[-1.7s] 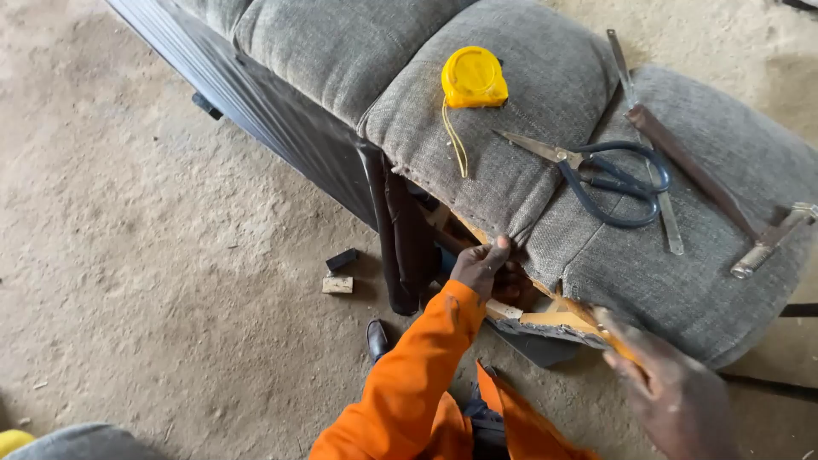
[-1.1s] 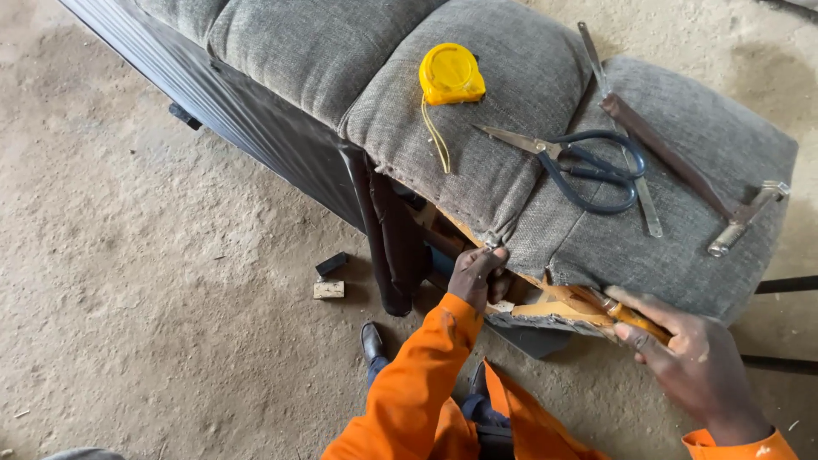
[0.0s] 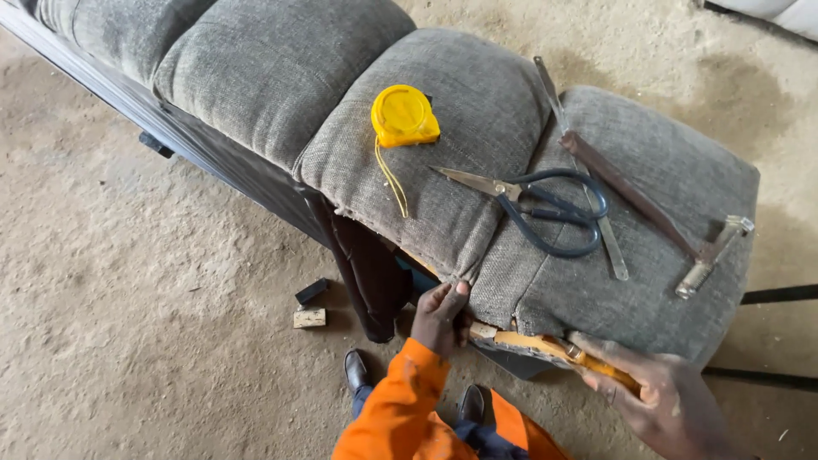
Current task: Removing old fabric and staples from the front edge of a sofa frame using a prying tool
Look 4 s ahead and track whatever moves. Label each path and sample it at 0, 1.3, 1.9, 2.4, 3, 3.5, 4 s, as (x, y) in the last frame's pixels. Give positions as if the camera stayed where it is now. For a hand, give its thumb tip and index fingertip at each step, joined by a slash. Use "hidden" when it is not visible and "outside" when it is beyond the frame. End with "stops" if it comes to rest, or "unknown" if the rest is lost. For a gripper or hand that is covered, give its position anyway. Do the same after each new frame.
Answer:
chisel with orange handle: (576, 354) (570, 367) (581, 350) (574, 338) (581, 334) (581, 314) (585, 309)
grey upholstery fabric: (501, 296) (499, 292) (502, 286) (505, 287) (513, 296) (515, 289) (514, 283)
left hand: (465, 283)/(457, 310) (460, 281)/(479, 315) (478, 279)/(474, 280) (477, 287)/(467, 300) (483, 295)/(477, 303) (488, 282)/(478, 318) (503, 324)/(470, 282)
right hand: (588, 383)/(578, 334) (580, 389)/(570, 351) (589, 373)/(576, 340) (586, 355)/(575, 338) (591, 354)/(582, 339) (594, 338)/(575, 307) (603, 339)/(583, 297)

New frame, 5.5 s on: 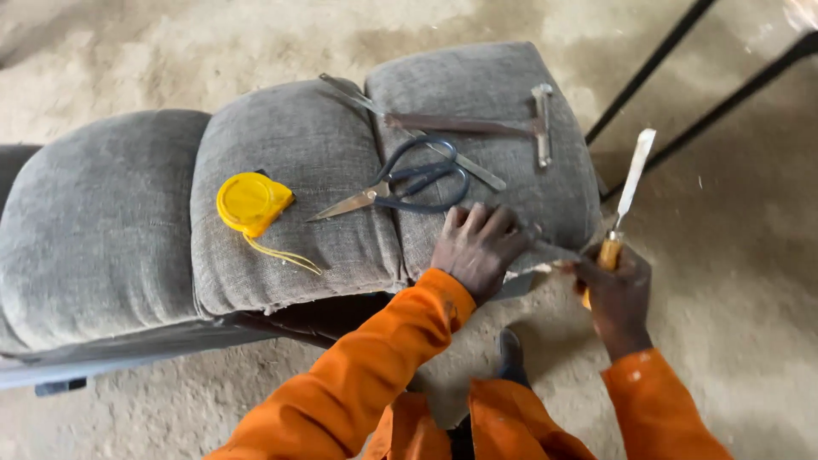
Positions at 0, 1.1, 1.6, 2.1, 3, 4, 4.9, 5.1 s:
chisel with orange handle: (615, 235) (611, 232) (608, 242) (640, 154) (620, 293) (469, 289) (470, 298) (470, 301)
grey upholstery fabric: (530, 240) (534, 243) (518, 256) (459, 253) (505, 254) (492, 261) (492, 261) (507, 262)
left hand: (514, 241)/(518, 246) (564, 250)/(554, 250) (569, 240)/(570, 277) (514, 281)/(510, 276) (559, 266)/(556, 281) (473, 294)/(474, 281) (457, 311)/(444, 311) (457, 316)/(445, 317)
right hand: (569, 259)/(584, 263) (581, 264)/(584, 263) (587, 276)/(587, 265) (613, 178)/(613, 194) (627, 304)/(600, 316) (453, 303)/(441, 301) (565, 278)/(587, 270) (560, 258)/(566, 256)

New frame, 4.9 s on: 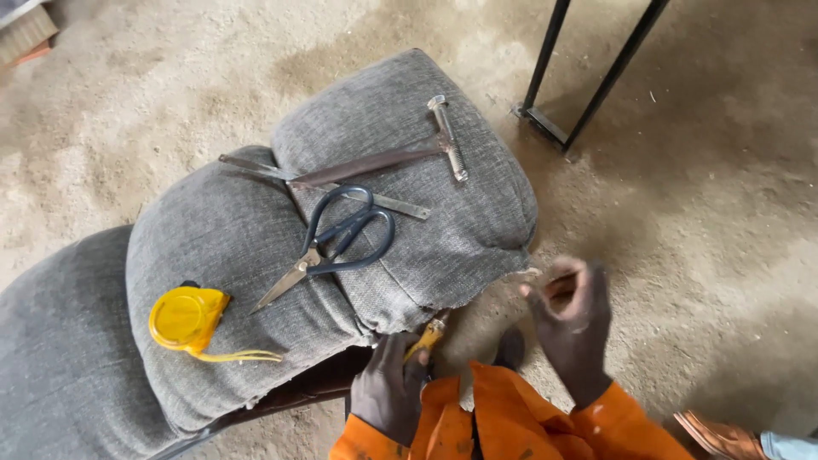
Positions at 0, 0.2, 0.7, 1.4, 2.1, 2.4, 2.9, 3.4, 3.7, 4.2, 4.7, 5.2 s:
chisel with orange handle: (435, 328) (435, 332) (422, 314) (424, 307) (415, 261) (422, 245) (440, 218) (478, 254) (504, 279) (483, 234) (463, 192) (467, 210)
grey upholstery fabric: (460, 275) (464, 273) (476, 272) (475, 267) (466, 244) (459, 238) (453, 240) (461, 258) stops
left hand: (421, 352)/(417, 346) (424, 355)/(418, 353) (410, 333)/(412, 314) (415, 326)/(412, 311) (400, 271)/(396, 264) (407, 245)/(395, 250) (433, 213)/(390, 196) (444, 254)/(452, 271) (490, 301)/(479, 314) (482, 228)/(450, 222) (472, 190)/(432, 166) (510, 256)/(484, 241)
right hand: (514, 284)/(535, 267) (507, 260)/(512, 258) (510, 266)/(519, 280) (508, 265)/(519, 282) (507, 270)/(517, 272) (500, 271)/(510, 270) (532, 297)/(529, 294) (540, 311)/(529, 309) (517, 260)/(511, 288) (496, 244)/(485, 248) (543, 270)/(531, 277) (561, 280)/(553, 277)

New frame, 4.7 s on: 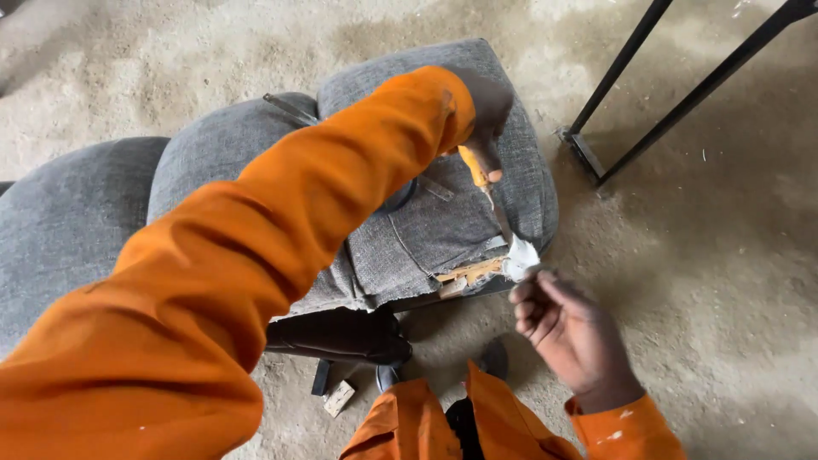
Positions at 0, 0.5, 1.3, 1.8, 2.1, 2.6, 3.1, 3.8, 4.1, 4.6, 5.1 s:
chisel with orange handle: (486, 187) (485, 205) (485, 233) (485, 280) (484, 307) (484, 350) (611, 352) (639, 342) (647, 351) (650, 339) (583, 289)
grey upholstery fabric: (467, 243) (467, 243) (467, 243) (467, 243) (467, 243) (467, 243) (517, 298) (516, 280) (521, 277) (527, 255) (497, 233)
left hand: (495, 187)/(463, 153) (514, 260)/(493, 238) (489, 192)/(459, 201) (497, 260)/(498, 290) (482, 285)/(483, 310) (485, 374)/(472, 366) (555, 303)/(512, 291) (530, 271)/(521, 315) (530, 270)/(516, 304) (533, 266)/(515, 291) (483, 266)/(504, 243)
right hand: (542, 281)/(529, 286) (557, 297)/(550, 293) (555, 354)/(538, 349) (568, 349)/(550, 341) (531, 306)/(523, 319) (501, 341)/(499, 369) (588, 361)/(584, 368) (616, 350)/(614, 366) (623, 361)/(624, 379) (636, 349)/(628, 361) (545, 306)/(568, 300)

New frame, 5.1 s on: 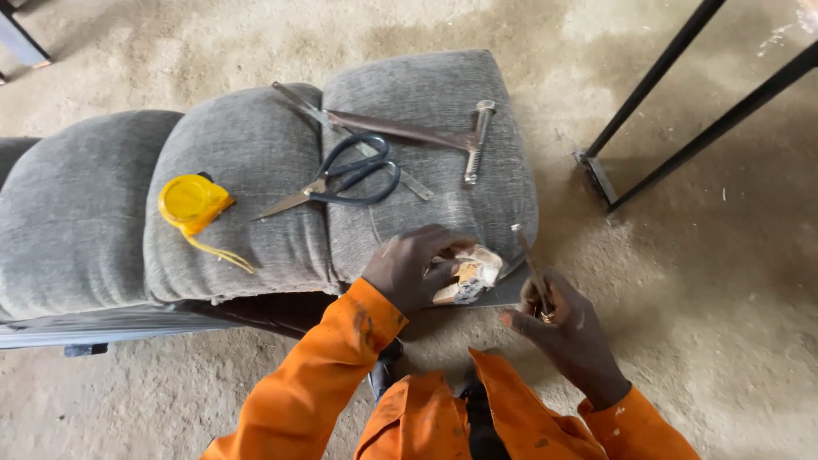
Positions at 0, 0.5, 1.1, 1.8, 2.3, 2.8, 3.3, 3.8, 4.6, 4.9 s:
chisel with orange handle: (543, 300) (505, 301) (495, 325) (477, 318) (458, 279) (481, 252) (468, 267) (447, 368) (401, 343) (408, 316)
grey upholstery fabric: (441, 227) (433, 242) (435, 252) (423, 249) (400, 268) (406, 268) (390, 277) (400, 272) (372, 276) (373, 273)
left hand: (449, 265)/(472, 246) (409, 267)/(435, 234) (404, 240)/(404, 248) (418, 226)/(397, 243) (401, 288)/(389, 269) (368, 298)/(351, 272) (355, 288)/(358, 274) (381, 254)/(380, 262) (367, 269)/(372, 266) (365, 271)/(370, 264)
right hand: (504, 312)/(529, 309) (483, 309)/(490, 317) (475, 333)/(479, 340) (455, 323)/(463, 335) (427, 295)/(446, 261) (448, 260)/(452, 246) (430, 276)/(440, 266) (443, 335)/(435, 368) (392, 346)/(395, 367) (397, 320)/(404, 329)

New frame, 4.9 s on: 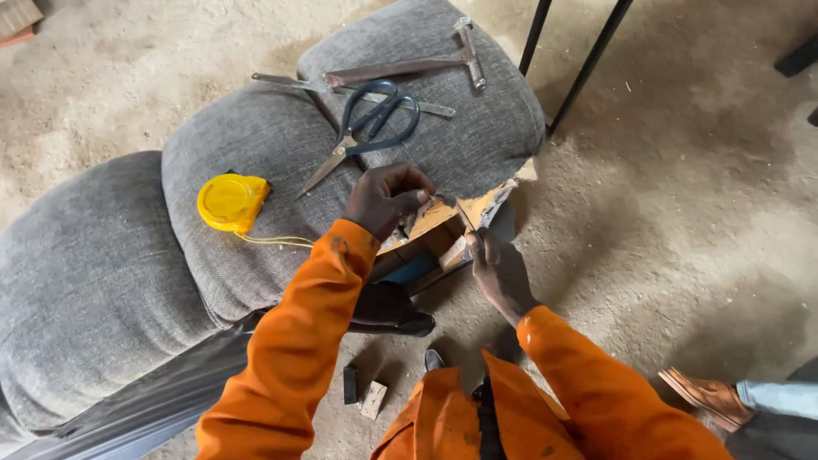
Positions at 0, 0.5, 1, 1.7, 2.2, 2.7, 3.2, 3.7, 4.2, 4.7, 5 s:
chisel with orange handle: (473, 233) (482, 247) (480, 243) (480, 242) (483, 244) (470, 254) (458, 240) (475, 226) (476, 218) (524, 185) (539, 159)
grey upholstery fabric: (438, 194) (440, 193) (440, 193) (440, 192) (439, 193) (437, 194) (412, 198) (417, 203) (417, 203) (430, 202) (423, 183)
left hand: (428, 197)/(430, 190) (429, 195)/(429, 189) (431, 195)/(430, 187) (432, 196)/(430, 188) (432, 194)/(430, 187) (431, 196)/(427, 188) (388, 191)/(391, 184) (343, 212)/(352, 201) (366, 211)/(363, 203) (375, 215)/(377, 204) (371, 201)/(371, 195)
right hand: (468, 237)/(472, 250) (477, 250)/(483, 266) (479, 251)/(487, 263) (477, 244)/(480, 262) (479, 244)/(478, 265) (465, 260)/(467, 270) (461, 243)/(461, 249) (474, 227)/(471, 236) (453, 225)/(463, 234) (447, 206)/(472, 212) (444, 193)/(474, 196)

